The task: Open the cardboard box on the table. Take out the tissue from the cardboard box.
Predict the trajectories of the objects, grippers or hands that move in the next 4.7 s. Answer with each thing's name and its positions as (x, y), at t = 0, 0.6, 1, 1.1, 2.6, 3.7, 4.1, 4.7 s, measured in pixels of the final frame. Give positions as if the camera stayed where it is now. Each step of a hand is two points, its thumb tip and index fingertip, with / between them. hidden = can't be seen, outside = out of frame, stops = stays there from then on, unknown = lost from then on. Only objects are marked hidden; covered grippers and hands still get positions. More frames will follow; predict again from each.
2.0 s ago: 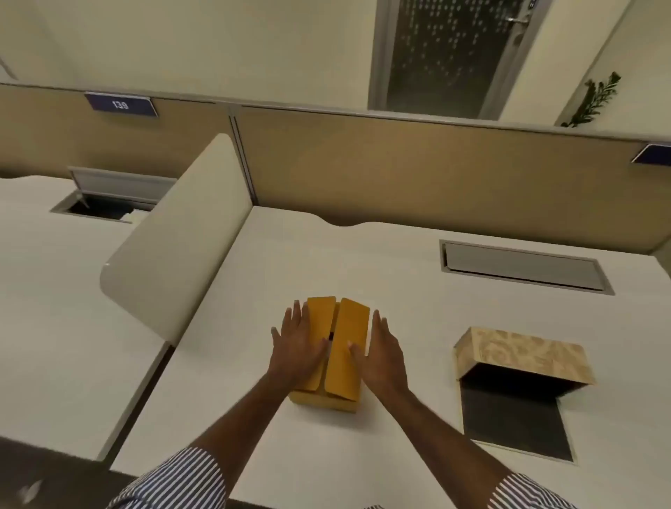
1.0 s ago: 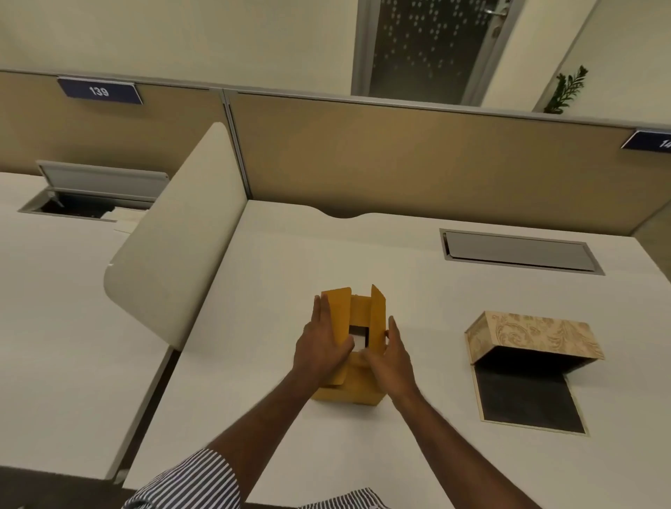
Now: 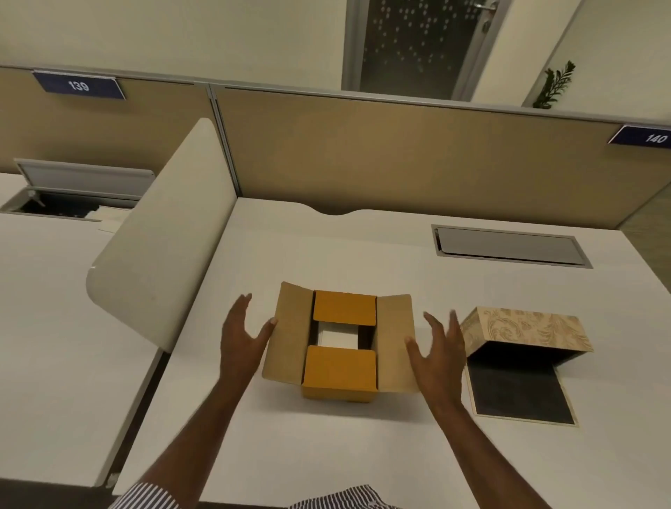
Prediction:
stack of white tissues: (338, 337) (338, 337) (338, 337) (338, 337) (344, 335) (363, 318) (368, 292) (471, 316)
left hand: (273, 318)/(247, 293) (337, 324)/(339, 273) (337, 279)/(329, 234) (337, 272)/(324, 227) (345, 341)/(323, 349) (378, 330)/(341, 315) (391, 314)/(358, 283) (449, 334)/(446, 293)
right hand: (406, 338)/(424, 315) (349, 355)/(361, 353) (354, 372)/(353, 379) (354, 391)/(351, 384) (348, 300)/(355, 281) (377, 260)/(373, 252) (382, 322)/(352, 250) (478, 325)/(458, 263)

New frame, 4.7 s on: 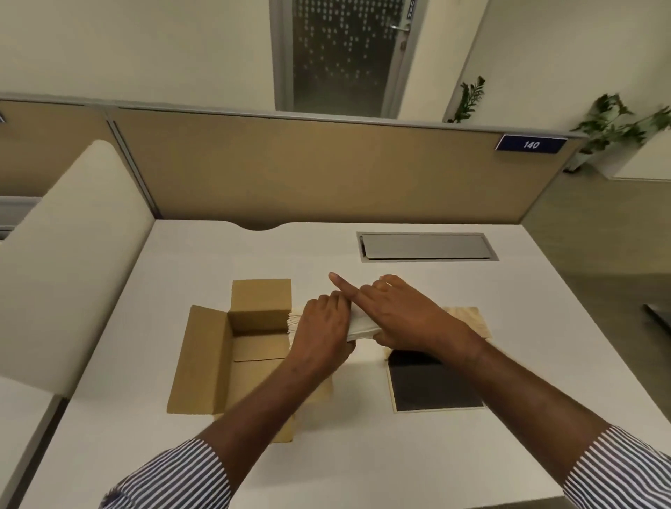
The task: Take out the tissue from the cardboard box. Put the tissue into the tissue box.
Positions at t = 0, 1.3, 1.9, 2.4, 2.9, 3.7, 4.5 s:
stack of white tissues: (346, 323) (437, 378) (434, 377) (438, 373) (433, 370) stops
beige patterned tissue box: (440, 352) (440, 352) (440, 352) (440, 352) (440, 352) (440, 352) (438, 332)
left hand: (350, 340)/(345, 301) (427, 401)/(413, 352) (423, 395)/(400, 352) (422, 369)/(384, 334) (418, 351)/(371, 336) (412, 348)/(371, 343) (402, 304)/(398, 320)
right hand: (371, 329)/(338, 273) (476, 391)/(463, 342) (478, 393)/(475, 355) (486, 379)/(491, 353) (478, 360)/(485, 347) (473, 354)/(478, 347) (473, 301)/(469, 322)

